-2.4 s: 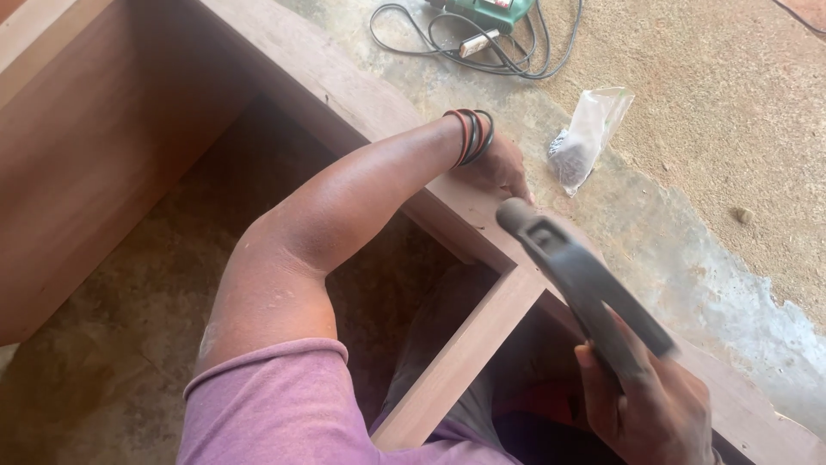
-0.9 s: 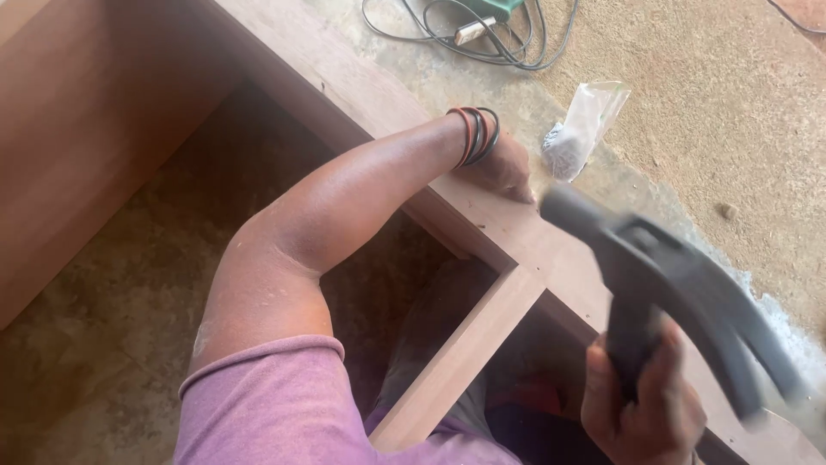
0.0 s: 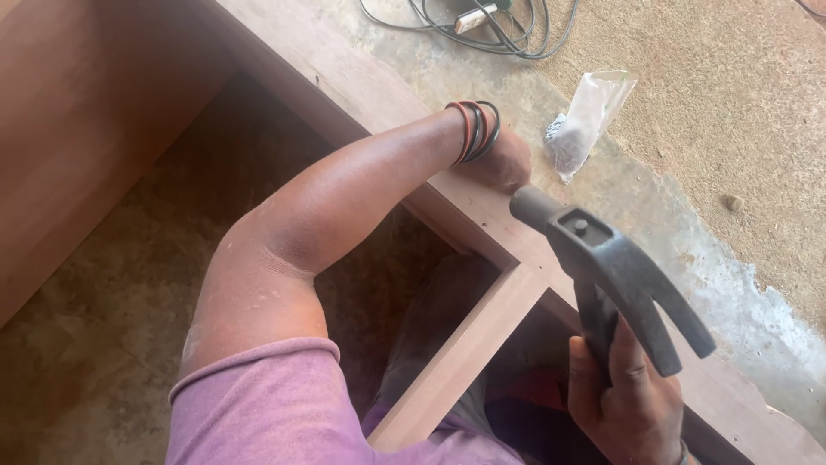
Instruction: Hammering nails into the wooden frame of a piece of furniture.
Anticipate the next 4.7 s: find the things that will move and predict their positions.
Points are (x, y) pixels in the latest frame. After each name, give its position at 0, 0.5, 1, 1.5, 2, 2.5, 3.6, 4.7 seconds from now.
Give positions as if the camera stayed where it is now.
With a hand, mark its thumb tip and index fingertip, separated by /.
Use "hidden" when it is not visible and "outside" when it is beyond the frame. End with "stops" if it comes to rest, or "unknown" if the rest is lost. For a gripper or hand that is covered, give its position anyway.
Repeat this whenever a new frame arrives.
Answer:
black claw hammer: (600, 291) (543, 269) (569, 270) (700, 281) (646, 287) stops
left hand: (507, 201)/(498, 193) (531, 205)/(503, 184) (537, 205)/(507, 189) (550, 212)/(501, 187) (482, 274)/(509, 217) (375, 192)/(369, 108) (534, 348)/(527, 269) (526, 331)/(493, 251)
right hand: (578, 341)/(629, 296) (550, 333)/(562, 276) (570, 327)/(589, 282) (658, 300)/(661, 292) (623, 305)/(632, 293) (622, 304)/(635, 293) (622, 309)/(633, 295) (621, 311)/(632, 296)

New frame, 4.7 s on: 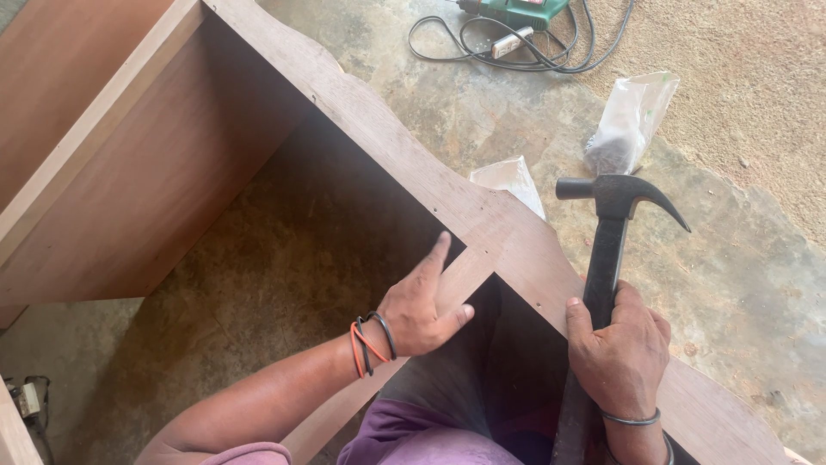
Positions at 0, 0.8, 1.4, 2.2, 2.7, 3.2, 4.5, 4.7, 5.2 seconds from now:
black claw hammer: (601, 278) (603, 272) (609, 272) (625, 264) (622, 261) (603, 273) (622, 285) (676, 255) (715, 168)
left hand: (466, 311)/(437, 233) (425, 205)/(418, 201) (488, 297)/(449, 194) (573, 267)/(566, 170) (652, 305)/(657, 196) (478, 244)/(456, 168) (454, 326)/(435, 264) (441, 311)/(432, 252) (407, 298)/(404, 287)
right hand: (573, 303)/(595, 292) (574, 305)/(599, 288) (579, 306)/(609, 296) (594, 305)/(627, 300) (589, 302)/(624, 299) (573, 303)/(598, 287) (601, 293)/(611, 307) (647, 247)/(648, 274) (818, 217)/(793, 230)

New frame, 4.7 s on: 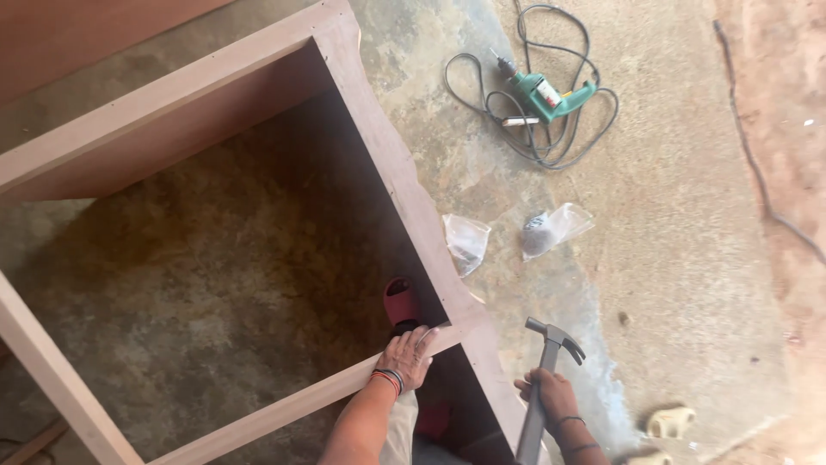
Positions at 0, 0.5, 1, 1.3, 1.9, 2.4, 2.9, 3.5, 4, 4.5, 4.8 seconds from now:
black claw hammer: (543, 377) (573, 367) (525, 262) (531, 246) (529, 262) (531, 258) (533, 260) (526, 256) (528, 279) (520, 192) (445, 210)
left hand: (428, 361)/(434, 326) (410, 345)/(404, 328) (318, 296)/(303, 279) (426, 138)/(419, 113) (379, 164)/(368, 136) (377, 183)/(374, 161) (378, 184)/(376, 165) (392, 177)/(386, 159) (530, 131)/(511, 102) (413, 199)/(379, 189) (415, 201)/(379, 192)
right hand: (535, 370)/(529, 376) (587, 413)/(581, 402) (518, 275)/(514, 278) (524, 255)/(522, 261) (522, 268)/(521, 271) (526, 265)/(523, 268) (526, 265)/(524, 268) (522, 265)/(518, 268) (526, 277)/(511, 277) (518, 226)/(516, 223) (452, 229)/(454, 227)

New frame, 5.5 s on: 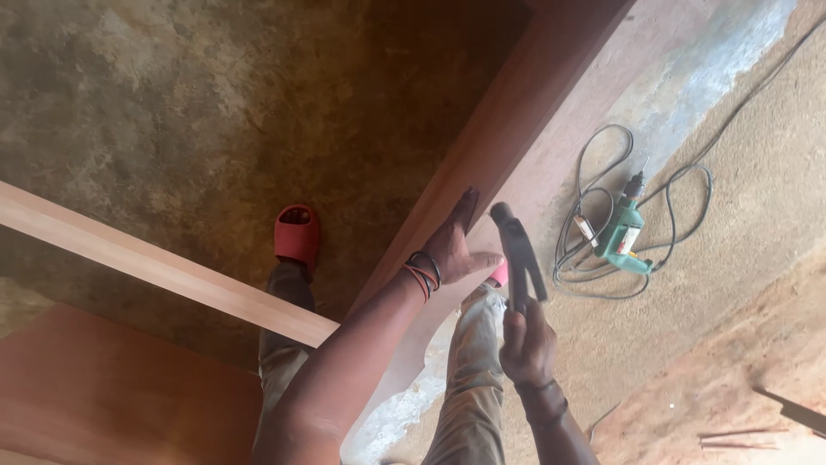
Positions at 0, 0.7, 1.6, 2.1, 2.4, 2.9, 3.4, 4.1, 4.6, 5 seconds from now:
black claw hammer: (519, 284) (563, 350) (540, 312) (512, 270) (524, 275) (517, 268) (513, 269) (553, 266) (677, 192) (717, 93)
left hand: (499, 258)/(471, 186) (502, 254)/(479, 191) (504, 252)/(479, 188) (504, 257)/(478, 192) (500, 251)/(476, 186) (502, 253)/(475, 187) (501, 254)/(472, 194) (498, 249)/(479, 186) (656, 58)/outside (631, 69)/(617, 1)
right hand: (517, 312)/(513, 306) (529, 343)/(517, 329) (521, 330)/(512, 333) (508, 297)/(511, 298) (511, 302)/(509, 301) (510, 299)/(511, 301) (506, 296)/(511, 297) (550, 286)/(527, 298) (664, 215)/(644, 233) (703, 122)/(679, 132)

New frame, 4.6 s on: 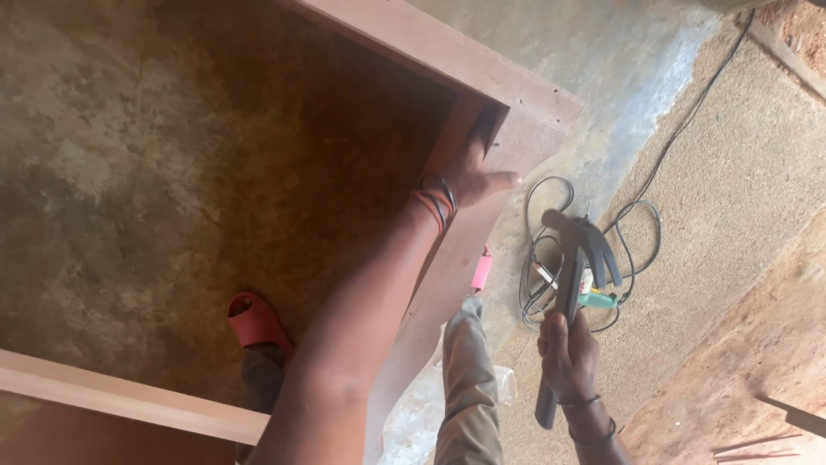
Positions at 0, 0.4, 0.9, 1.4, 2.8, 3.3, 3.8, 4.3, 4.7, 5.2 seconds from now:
black claw hammer: (568, 287) (558, 225) (532, 209) (531, 210) (528, 219) (545, 223) (534, 217) (611, 163) (540, 52) (541, 49)
left hand: (521, 177)/(497, 111) (507, 182)/(485, 124) (513, 186)/(488, 120) (514, 185)/(489, 140) (516, 188)/(490, 155) (519, 184)/(493, 149) (517, 186)/(482, 148) (491, 254)/(445, 219) (482, 254)/(435, 233) (479, 259)/(439, 231)
right hand: (556, 312)/(547, 325) (544, 257)/(539, 254) (527, 244)/(533, 243) (530, 261)/(556, 242) (524, 243)/(532, 255) (533, 245)/(540, 258) (530, 241)/(542, 246) (568, 192)/(597, 177) (531, 96)/(555, 75) (516, 94)/(548, 83)

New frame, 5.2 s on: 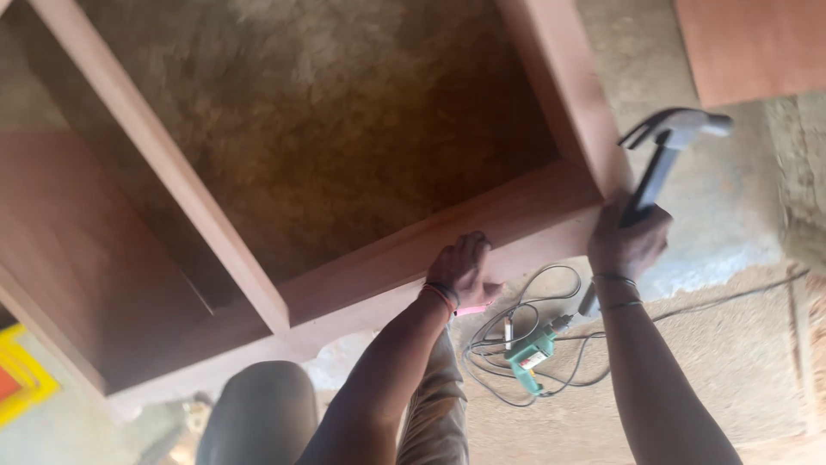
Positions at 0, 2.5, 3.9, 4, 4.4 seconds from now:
black claw hammer: (649, 187) (666, 225) (509, 385) (514, 381) (541, 382)
left hand: (495, 284)/(484, 246) (386, 388)/(386, 381) (580, 209)/(587, 209) (579, 209)/(586, 209) (576, 206)/(584, 196)
right hand: (609, 201)/(635, 211) (661, 168)/(681, 156) (503, 409)/(512, 394) (506, 405)/(516, 391) (527, 406)/(533, 392)

